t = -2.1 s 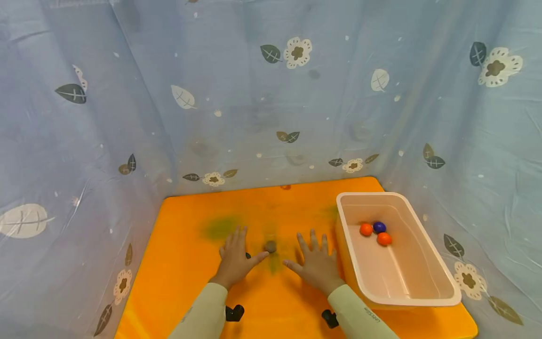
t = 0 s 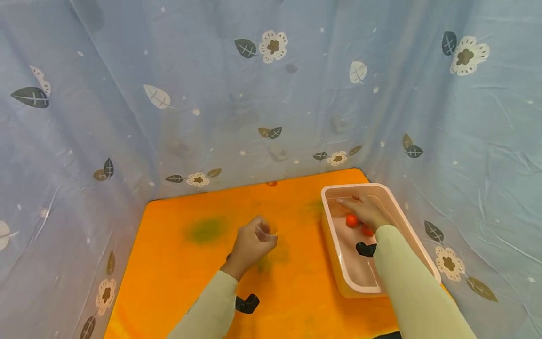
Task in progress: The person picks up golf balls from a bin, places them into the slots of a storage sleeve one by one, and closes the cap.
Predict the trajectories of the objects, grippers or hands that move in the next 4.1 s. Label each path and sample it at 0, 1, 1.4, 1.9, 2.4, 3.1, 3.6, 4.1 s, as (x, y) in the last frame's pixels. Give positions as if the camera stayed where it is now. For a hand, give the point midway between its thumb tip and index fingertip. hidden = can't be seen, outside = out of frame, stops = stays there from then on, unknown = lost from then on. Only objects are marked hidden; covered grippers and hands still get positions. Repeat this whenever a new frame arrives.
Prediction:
clear plastic storage sleeve: (266, 233) (261, 235) (260, 238) (263, 242) stops
orange golf ball: (351, 220) (344, 220) (343, 216) (345, 198) (335, 192) (281, 221) (265, 235) hidden
left hand: (273, 238) (268, 241) (267, 243) (270, 248) (267, 248) (267, 249) (270, 246) (267, 251)
right hand: (349, 197) (345, 223) (345, 220) (343, 199) (332, 192) (279, 224) (261, 239) (265, 237)

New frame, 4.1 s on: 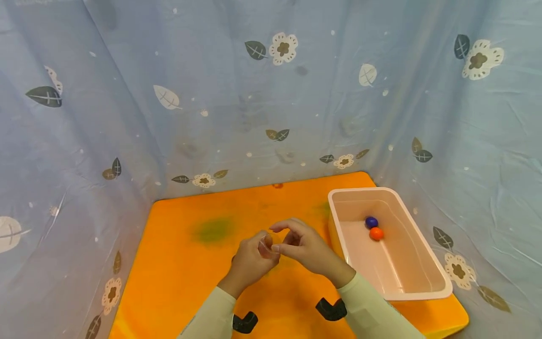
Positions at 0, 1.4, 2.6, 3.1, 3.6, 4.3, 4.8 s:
orange golf ball: (376, 234) (376, 234) hidden hidden hidden (360, 203) (362, 200)
right hand: (274, 240) (362, 206) (364, 224) unknown

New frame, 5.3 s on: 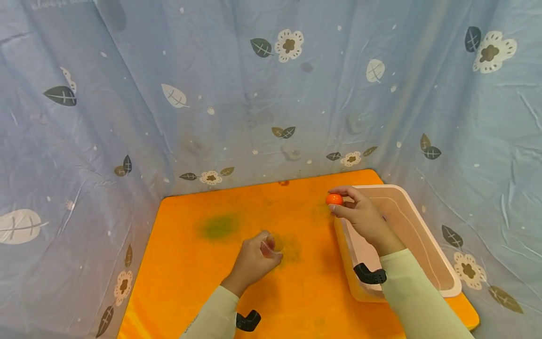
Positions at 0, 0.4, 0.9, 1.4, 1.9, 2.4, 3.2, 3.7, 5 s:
orange golf ball: (335, 200) (297, 221) (278, 239) (269, 253) (268, 253) (266, 253) (264, 253) (262, 253) (257, 251)
right hand: (332, 200) (294, 222) (274, 242) (281, 233) (309, 213) (359, 198) (366, 196) (370, 200) unknown

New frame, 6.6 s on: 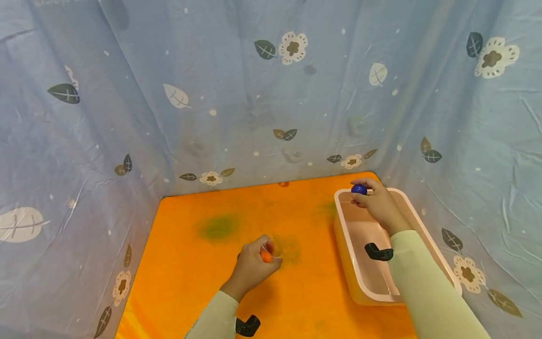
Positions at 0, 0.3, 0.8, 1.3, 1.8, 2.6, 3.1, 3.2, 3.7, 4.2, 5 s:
clear plastic storage sleeve: (270, 251) (270, 252) (273, 257) (273, 259) (271, 255) (253, 259) (217, 268) (216, 268) (213, 271) stops
blue golf ball: (359, 190) (347, 193) (317, 214) (287, 244) (277, 246) (255, 256) (218, 265) (217, 266) (214, 268) stops
left hand: (279, 258) (278, 259) (282, 264) (284, 265) (283, 254) (265, 263) (231, 268) (230, 268) (227, 271) stops
right hand: (354, 188) (341, 191) (309, 214) (279, 246) (271, 250) (278, 244) (282, 247) (279, 248) (249, 261) (240, 259) (241, 261)

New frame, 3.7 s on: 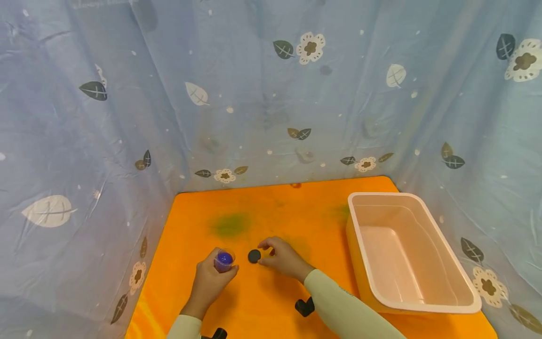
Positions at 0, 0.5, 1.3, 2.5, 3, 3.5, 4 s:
clear plastic storage sleeve: (224, 263) (223, 262) (222, 262) (252, 256) (273, 255) (273, 256) (276, 260)
blue golf ball: (224, 260) (223, 260) (223, 260) (253, 252) (273, 252) (272, 254) (275, 258)
black round cap: (254, 256) (254, 254) (253, 252) (281, 239) (281, 245) (282, 251) (283, 256)
left hand: (236, 264) (236, 264) (235, 264) (264, 260) (286, 257) (286, 256) (288, 263)
right hand: (258, 256) (250, 254) (250, 256) (276, 242) (278, 247) (279, 253) (283, 262)

